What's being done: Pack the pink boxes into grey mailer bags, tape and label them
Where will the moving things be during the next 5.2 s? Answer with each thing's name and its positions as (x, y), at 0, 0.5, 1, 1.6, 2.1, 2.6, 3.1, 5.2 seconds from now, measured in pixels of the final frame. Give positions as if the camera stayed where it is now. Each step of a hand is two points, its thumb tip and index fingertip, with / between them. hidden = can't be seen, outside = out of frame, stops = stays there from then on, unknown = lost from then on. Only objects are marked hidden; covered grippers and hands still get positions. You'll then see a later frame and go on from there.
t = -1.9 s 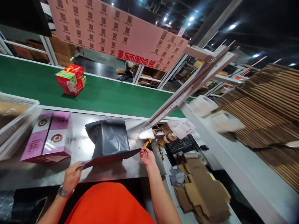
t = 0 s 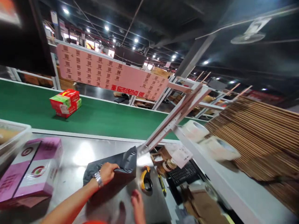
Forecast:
grey mailer bag with box inside: (112, 174) (108, 175) (108, 173) (111, 185) (111, 186) (111, 186) (109, 189) (96, 198)
yellow tape dispenser: (146, 179) (146, 179) (146, 179) (146, 179) (146, 179) (146, 179) (146, 179) (111, 171)
right hand: (127, 191)/(129, 190) (113, 183)/(113, 165) unknown

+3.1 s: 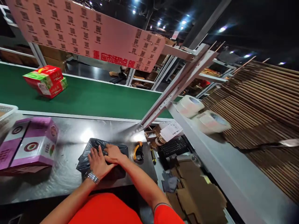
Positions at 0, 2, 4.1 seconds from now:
grey mailer bag with box inside: (103, 161) (87, 166) (109, 141)
yellow tape dispenser: (138, 153) (97, 147) (138, 153)
left hand: (114, 161)/(99, 146) (75, 146)/(75, 153) (107, 141)/(107, 132)
right hand: (104, 156)/(104, 153) (97, 154)/(96, 143) (140, 152)/(138, 147)

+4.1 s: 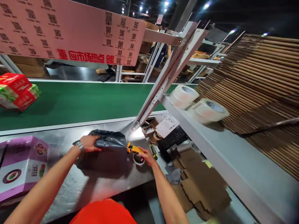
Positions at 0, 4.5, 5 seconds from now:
grey mailer bag with box inside: (104, 148) (97, 187) (93, 167)
yellow tape dispenser: (136, 154) hidden (118, 184)
left hand: (101, 149)/(100, 138) (79, 201)/(79, 204) unknown

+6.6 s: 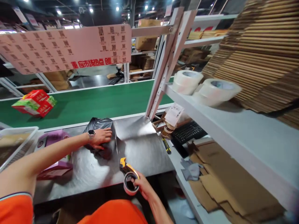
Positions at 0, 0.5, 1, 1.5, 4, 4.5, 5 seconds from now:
grey mailer bag with box inside: (101, 137) (102, 135) (102, 136) (96, 145) hidden (118, 136) (113, 143)
yellow tape dispenser: (129, 177) (105, 183) (93, 182) (137, 176) (135, 127) (140, 157) (142, 152)
left hand: (104, 153)/(111, 145) (119, 131)/(121, 126) (118, 135)/(120, 134) (114, 160)/(119, 156) unknown
right hand: (135, 185)/(127, 169) (112, 194)/(107, 175) (102, 183)/(95, 171) (144, 182)/(144, 162) (135, 135)/(135, 130) (138, 165)/(136, 155) (144, 161)/(140, 151)

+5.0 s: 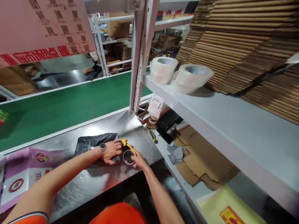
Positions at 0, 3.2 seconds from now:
grey mailer bag with box inside: (97, 149) (82, 171)
yellow tape dispenser: (128, 152) (146, 149)
left hand: (116, 166)/(122, 159) (79, 181)/(78, 172)
right hand: (133, 159)/(128, 149) (149, 108)/(150, 113)

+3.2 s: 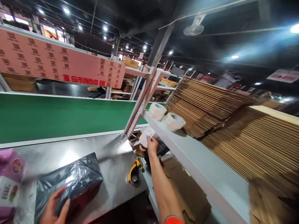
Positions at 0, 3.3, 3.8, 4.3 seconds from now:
grey mailer bag with box inside: (70, 187) (74, 189) (74, 187) (66, 200)
white shipping label: (147, 136) (53, 188) (56, 182) (49, 199)
left hand: (69, 196)/(65, 188) (54, 204)/(57, 190) (69, 182)/(61, 170) (82, 203)/(87, 186)

